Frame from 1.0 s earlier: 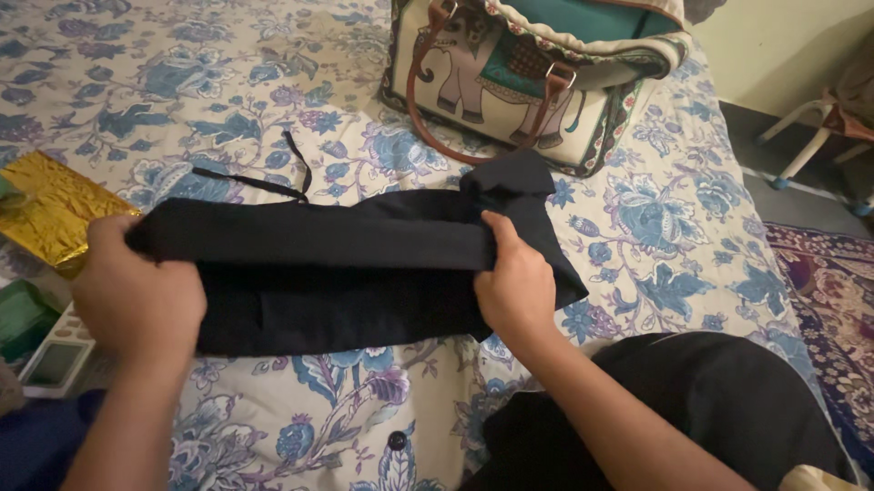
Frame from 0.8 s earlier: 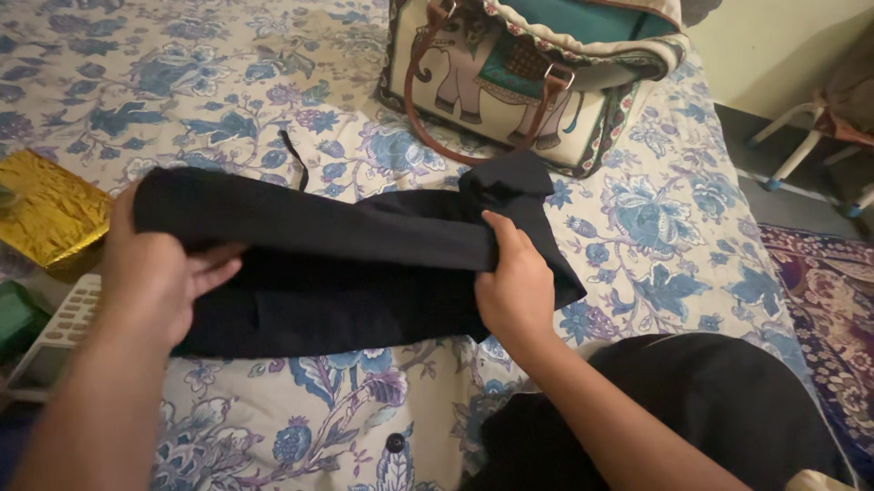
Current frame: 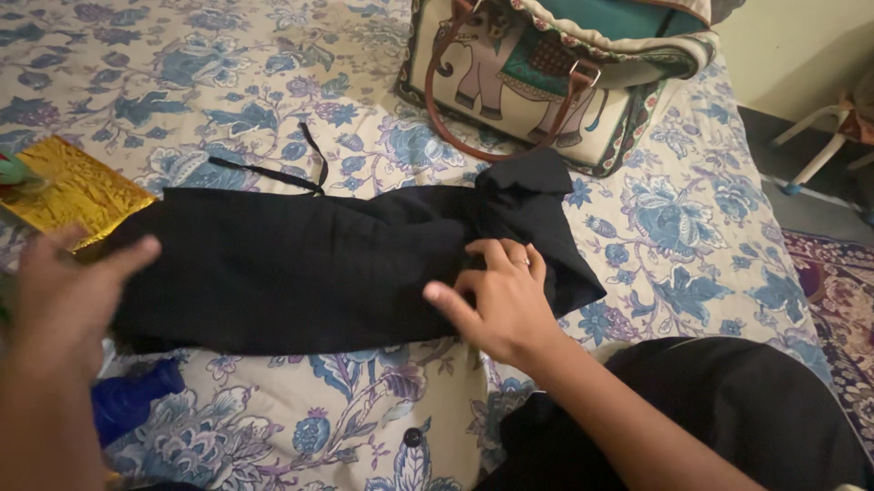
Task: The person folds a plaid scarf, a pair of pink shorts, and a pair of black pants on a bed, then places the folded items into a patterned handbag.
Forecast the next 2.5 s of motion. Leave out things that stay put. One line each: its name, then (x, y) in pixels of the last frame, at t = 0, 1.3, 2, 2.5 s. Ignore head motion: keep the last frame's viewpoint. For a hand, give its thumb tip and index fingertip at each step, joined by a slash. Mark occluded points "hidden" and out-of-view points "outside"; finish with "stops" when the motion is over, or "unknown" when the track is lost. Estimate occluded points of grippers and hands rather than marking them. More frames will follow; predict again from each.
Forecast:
black pants: (376, 270) (379, 259) (439, 258) (436, 266)
left hand: (137, 243)/(87, 222) (467, 253)/(441, 217) (478, 253)/(432, 216) (478, 252)/(471, 207)
right hand: (430, 292)/(460, 291) (552, 227)/(578, 188) (745, 177)/(724, 167) (843, 273)/(830, 255)

